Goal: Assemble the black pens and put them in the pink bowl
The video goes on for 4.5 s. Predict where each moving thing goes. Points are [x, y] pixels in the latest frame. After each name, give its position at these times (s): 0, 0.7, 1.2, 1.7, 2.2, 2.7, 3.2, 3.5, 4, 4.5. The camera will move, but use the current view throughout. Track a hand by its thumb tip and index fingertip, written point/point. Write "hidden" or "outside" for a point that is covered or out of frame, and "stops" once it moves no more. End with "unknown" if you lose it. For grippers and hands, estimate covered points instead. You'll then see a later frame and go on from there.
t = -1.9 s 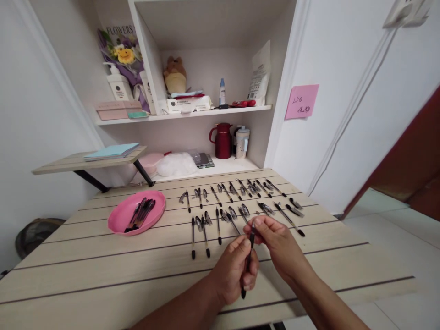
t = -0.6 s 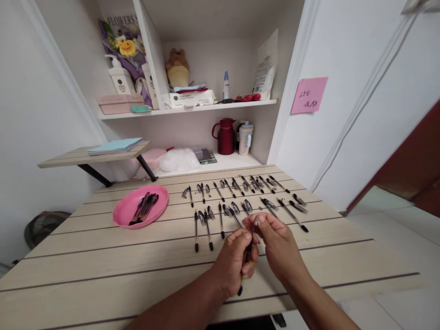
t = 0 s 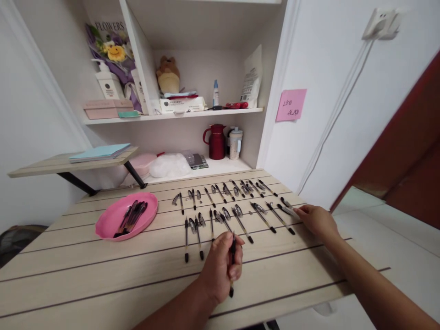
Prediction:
black pen: [232, 261] [233, 265] [233, 265] [264, 238] [306, 207] [301, 209] [293, 210] stops
left hand: [230, 235]/[240, 244] [233, 236]/[241, 245] [232, 234]/[240, 244] [256, 204]/[260, 209] [262, 224]/[268, 227] [226, 280]/[230, 275] [185, 271]/[192, 262] [149, 237]/[154, 231] [138, 229]/[132, 226] [143, 221]/[140, 221]
right hand: [294, 209]/[298, 216] [298, 210]/[299, 217] [304, 208]/[301, 213] [273, 258]/[274, 266] [319, 224]/[321, 230] [312, 218]/[314, 224] [313, 214]/[312, 218] [282, 236]/[279, 236] [232, 285]/[223, 285] [226, 273]/[220, 273]

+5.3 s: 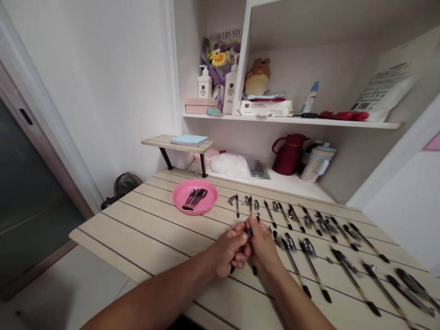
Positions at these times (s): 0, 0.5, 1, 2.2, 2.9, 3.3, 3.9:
black pen: [241, 247] [246, 251] [220, 229] [225, 244] [224, 248] stops
clear pen cap with black clip: hidden [274, 221] [233, 204] [217, 218] stops
left hand: [251, 234]/[252, 236] [251, 244]/[259, 245] [220, 215]/[224, 216] [235, 230]/[234, 228] stops
right hand: [251, 215]/[242, 229] [287, 208]/[278, 218] [236, 215]/[237, 217] [239, 214]/[238, 222] [233, 219]/[234, 227] [233, 220]/[234, 227] [235, 220]/[232, 222]

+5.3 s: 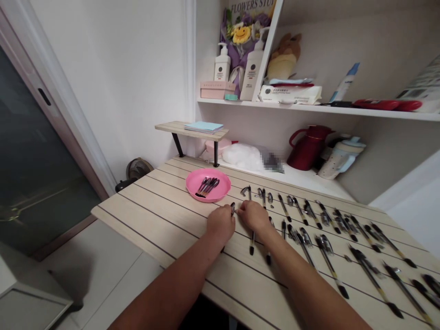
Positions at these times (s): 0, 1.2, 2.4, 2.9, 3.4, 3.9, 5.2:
black pen: [228, 231] [242, 223] stops
pink bowl: [208, 184] [208, 184] [205, 183] [192, 188] [187, 189] stops
black pen: hidden hidden hidden hidden [187, 190] [265, 227] [265, 251]
left hand: [232, 218]/[230, 215] [230, 208]/[234, 205] [201, 194]/[199, 192] [188, 206]/[185, 207] [187, 191]/[183, 192] [263, 232]/[261, 235] [280, 241]/[277, 251]
right hand: [239, 211]/[242, 213] [245, 230]/[244, 227] [251, 231]/[252, 239] [252, 233]/[253, 240] [250, 232]/[253, 241] [269, 216]/[260, 215] [283, 215]/[273, 224]

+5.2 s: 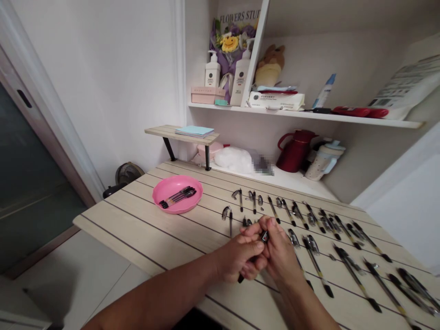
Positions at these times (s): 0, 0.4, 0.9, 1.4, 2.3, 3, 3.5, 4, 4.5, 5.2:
black pen: [253, 256] [257, 239] [261, 241] [262, 242] [215, 204] stops
clear pen cap with black clip: hidden hidden hidden [288, 223] [223, 187] hidden hidden hidden hidden [225, 190]
small silver pen tip: hidden hidden hidden hidden hidden [215, 186] [217, 186] [218, 187] [219, 187] [222, 179]
left hand: [267, 245]/[265, 255] [263, 242]/[265, 251] [268, 248]/[271, 257] [267, 244]/[270, 253] [216, 193]/[220, 197] [218, 192]/[220, 196] stops
right hand: [270, 219]/[260, 227] [260, 218]/[255, 228] [268, 220]/[261, 229] [299, 213]/[291, 216] [223, 187]/[224, 187] [214, 181]/[218, 189] [215, 181]/[217, 187] [217, 182]/[216, 186] [219, 184]/[218, 186] [223, 180]/[221, 179]

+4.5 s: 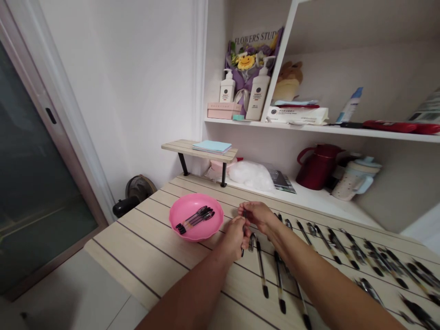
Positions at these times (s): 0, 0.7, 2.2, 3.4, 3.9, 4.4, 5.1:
black pen: [243, 236] [243, 233] [241, 217] [246, 219] stops
black pen: hidden hidden hidden [197, 220] [216, 207] [297, 292] [283, 320]
small silver pen tip: [243, 209] [245, 199] hidden hidden hidden hidden hidden
left hand: [246, 220]/[249, 225] [246, 220]/[249, 224] [241, 221]/[241, 218] [202, 211]/[199, 207] [208, 210]/[205, 210] unknown

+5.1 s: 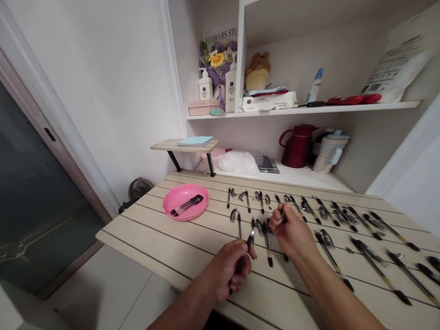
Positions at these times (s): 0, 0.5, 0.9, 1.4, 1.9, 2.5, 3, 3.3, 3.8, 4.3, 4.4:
black pen: [243, 258] [212, 252] [213, 254] [213, 256] [219, 264] [220, 264] [220, 265] [221, 265] [220, 238] [219, 231] [219, 231]
clear pen cap with black clip: [282, 217] [227, 221] [221, 226] [216, 222] [216, 222] [216, 222] [216, 222] [216, 222] hidden hidden hidden
small silver pen tip: hidden hidden hidden hidden [222, 232] [224, 231] [223, 231] [232, 219] [247, 213] [238, 218] [235, 218]
left hand: [246, 244]/[253, 255] [212, 236]/[218, 239] [212, 236]/[218, 240] [212, 237]/[219, 237] [222, 236]/[227, 247] [223, 237]/[229, 248] [222, 236]/[228, 248] [224, 238]/[231, 247] [227, 225]/[228, 229] [222, 221]/[222, 218] [221, 221]/[221, 217]
right hand: [281, 204]/[277, 211] [229, 228]/[229, 226] [222, 230]/[225, 227] [222, 213]/[224, 221] [220, 229]/[226, 238] [223, 226]/[224, 233] [222, 226]/[223, 235] [232, 215]/[229, 218] [249, 210]/[247, 209] [238, 216]/[238, 219] [234, 215]/[235, 220]

